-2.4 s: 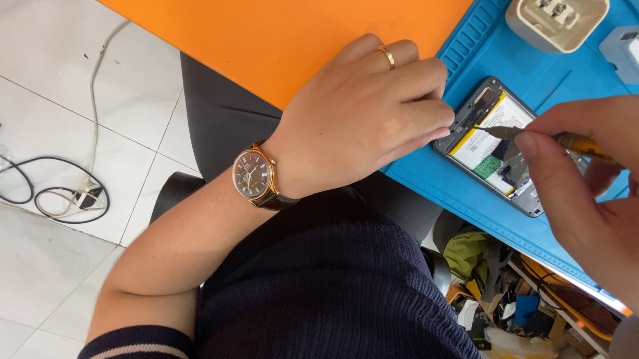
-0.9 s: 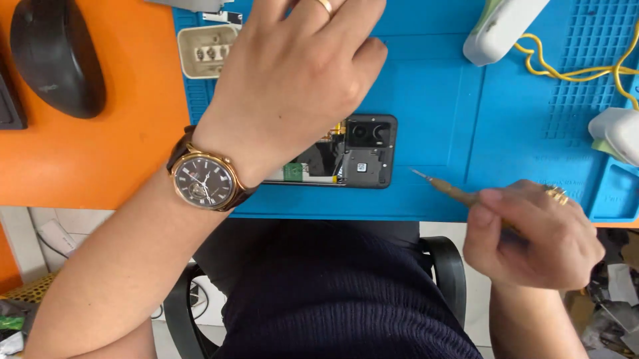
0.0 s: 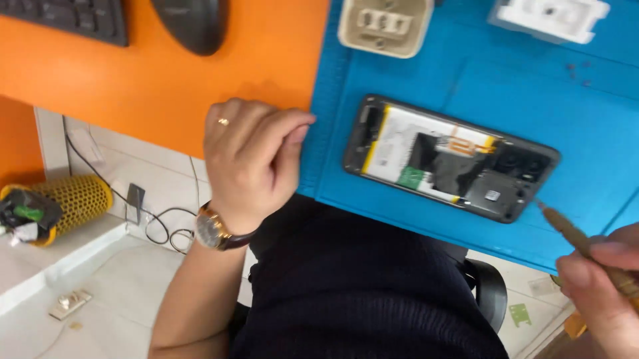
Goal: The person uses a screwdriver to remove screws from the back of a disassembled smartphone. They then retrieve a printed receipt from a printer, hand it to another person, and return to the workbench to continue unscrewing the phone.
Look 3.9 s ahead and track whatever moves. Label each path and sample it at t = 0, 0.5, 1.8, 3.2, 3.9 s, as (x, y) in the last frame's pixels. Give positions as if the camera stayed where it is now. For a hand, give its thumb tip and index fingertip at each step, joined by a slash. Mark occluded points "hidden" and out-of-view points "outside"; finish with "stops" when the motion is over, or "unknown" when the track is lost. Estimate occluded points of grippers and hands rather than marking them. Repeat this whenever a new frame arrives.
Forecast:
small yellow-handled screwdriver: (587, 247) (403, 154) (369, 166) (431, 132) (442, 133)
left hand: (299, 119)/(307, 118) (282, 120)/(280, 121) (294, 161)/(303, 155) (317, 161)/(308, 137) (310, 183)/(328, 132)
right hand: (568, 262)/(598, 239) (369, 144)/(393, 135) (361, 165)/(390, 151) (435, 126)/(442, 131) (409, 146)/(429, 117)

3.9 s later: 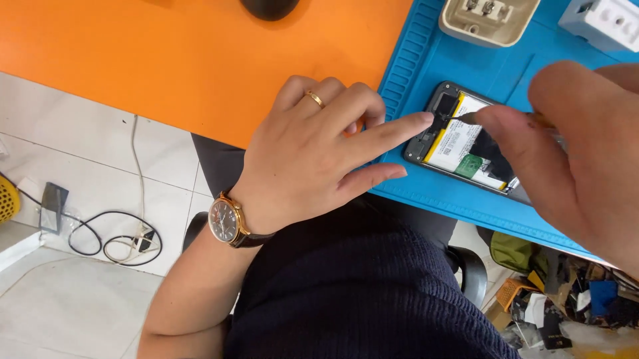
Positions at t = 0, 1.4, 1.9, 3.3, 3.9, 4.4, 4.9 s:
small yellow-handled screwdriver: (529, 120) (541, 97) (531, 97) (545, 82) (562, 83) (539, 148) (501, 173)
left hand: (402, 168)/(421, 114) (416, 101)/(439, 84) (423, 117)/(440, 88) (400, 105)/(435, 89) (402, 104)/(433, 91) (410, 111)/(404, 127) (411, 122)/(398, 125)
right hand: (489, 132)/(512, 104) (511, 119)/(510, 93) (502, 107)/(505, 86) (500, 109)/(495, 10) (527, 112)/(515, 66) (512, 180)/(513, 139) (464, 178)/(507, 188)

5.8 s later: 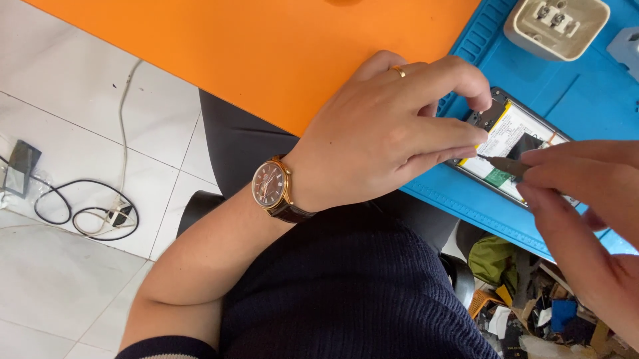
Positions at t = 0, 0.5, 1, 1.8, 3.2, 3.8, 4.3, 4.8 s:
small yellow-handled screwdriver: (524, 171) (491, 175) (537, 171) (539, 183) (539, 185) (532, 186) (516, 181) (501, 177)
left hand: (473, 137)/(468, 151) (471, 127)/(455, 133) (468, 141)/(458, 150) (467, 152)/(454, 153) (466, 157)/(447, 159) (465, 139)/(451, 153) (465, 139)/(450, 154) (470, 151)/(454, 160)
right hand: (538, 217)/(521, 171) (507, 202)/(495, 178) (532, 202)/(532, 174) (520, 196)/(512, 180) (520, 203)/(513, 184) (517, 192)/(507, 180) (503, 202)/(491, 165) (516, 209)/(505, 181)

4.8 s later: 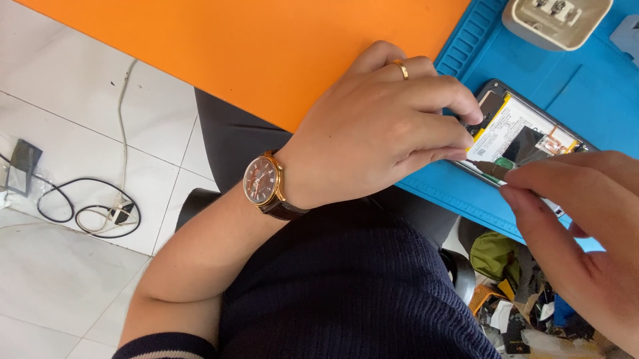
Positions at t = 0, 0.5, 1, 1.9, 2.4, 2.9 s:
small yellow-handled screwdriver: (501, 174) (498, 174) (498, 175) (505, 176) (510, 176) outside
left hand: (469, 147)/(452, 156) (468, 150)/(453, 155) (470, 150)/(453, 155) (471, 148)/(452, 156) (469, 153)/(449, 157) (493, 137)/(492, 135)
right hand: (516, 206)/(505, 178) (511, 204)/(501, 179) (511, 205)/(503, 179) (516, 207)/(508, 176) (525, 205)/(518, 175) outside/(635, 223)

